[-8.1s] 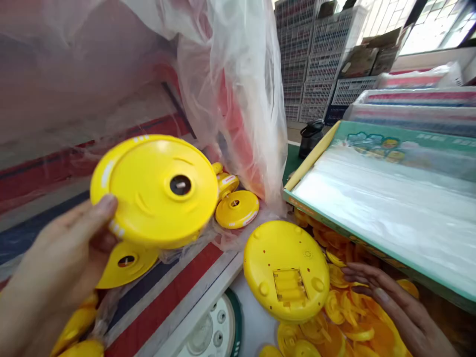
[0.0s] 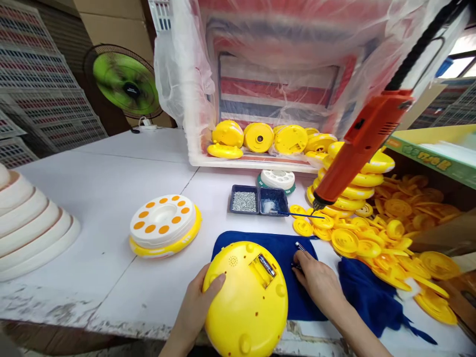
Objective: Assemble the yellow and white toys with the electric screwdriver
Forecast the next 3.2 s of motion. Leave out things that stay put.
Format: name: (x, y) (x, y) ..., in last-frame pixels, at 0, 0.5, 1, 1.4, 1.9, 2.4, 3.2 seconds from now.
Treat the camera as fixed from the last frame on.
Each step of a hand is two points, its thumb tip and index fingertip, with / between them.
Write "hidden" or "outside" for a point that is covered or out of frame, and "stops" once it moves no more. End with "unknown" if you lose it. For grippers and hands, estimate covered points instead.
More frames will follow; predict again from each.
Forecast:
black AA battery: (296, 265) (267, 268) (269, 274) (265, 271) (262, 270) (265, 273) hidden
black AA battery: (300, 248) (300, 248) (300, 248) (300, 248) (300, 248) (298, 253) (261, 279)
right hand: (299, 267)/(296, 266) (272, 269)/(270, 268) (272, 280)/(272, 280) (270, 281)/(271, 278) (276, 270)/(276, 276) (299, 255)/(297, 256) (258, 269)/(256, 275)

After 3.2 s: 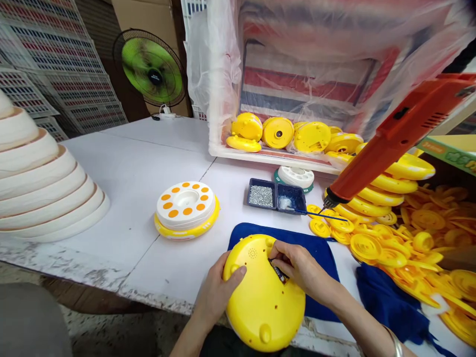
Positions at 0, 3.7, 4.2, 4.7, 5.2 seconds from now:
round yellow toy base: (264, 293) hidden hidden (273, 268) (272, 273)
thin blue paintbrush: (318, 214) (307, 202) (307, 204) (315, 228) (320, 247)
right hand: (276, 260)/(274, 265) (319, 190)/(316, 195) (323, 194)/(319, 197) (348, 219)/(340, 229) (353, 239)/(344, 247)

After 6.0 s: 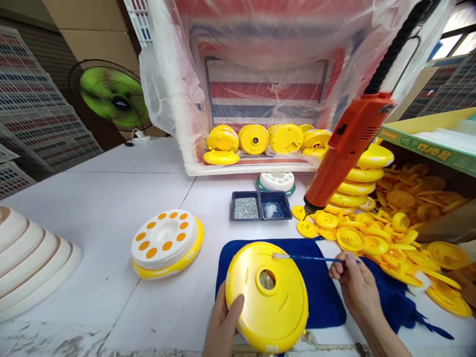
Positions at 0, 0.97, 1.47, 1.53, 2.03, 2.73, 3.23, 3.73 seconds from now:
thin blue paintbrush: (316, 259) (291, 272) (295, 267) (298, 266) (297, 277) (345, 301) (354, 301) (347, 305)
right hand: (341, 250)/(335, 257) (323, 259)/(315, 268) (325, 258)/(319, 267) (328, 259)/(321, 268) (327, 263)/(321, 275) (380, 285)/(380, 302) (383, 290)/(384, 306) (383, 288)/(384, 306)

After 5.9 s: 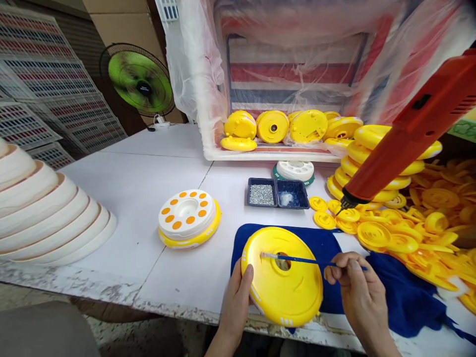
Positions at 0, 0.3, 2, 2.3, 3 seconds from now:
thin blue paintbrush: (312, 262) (312, 256) (324, 205) (321, 206) (327, 204)
right hand: (350, 258)/(342, 267) (349, 252)/(341, 260) (343, 202)/(337, 208) (340, 202)/(335, 206) (341, 262)/(329, 247)

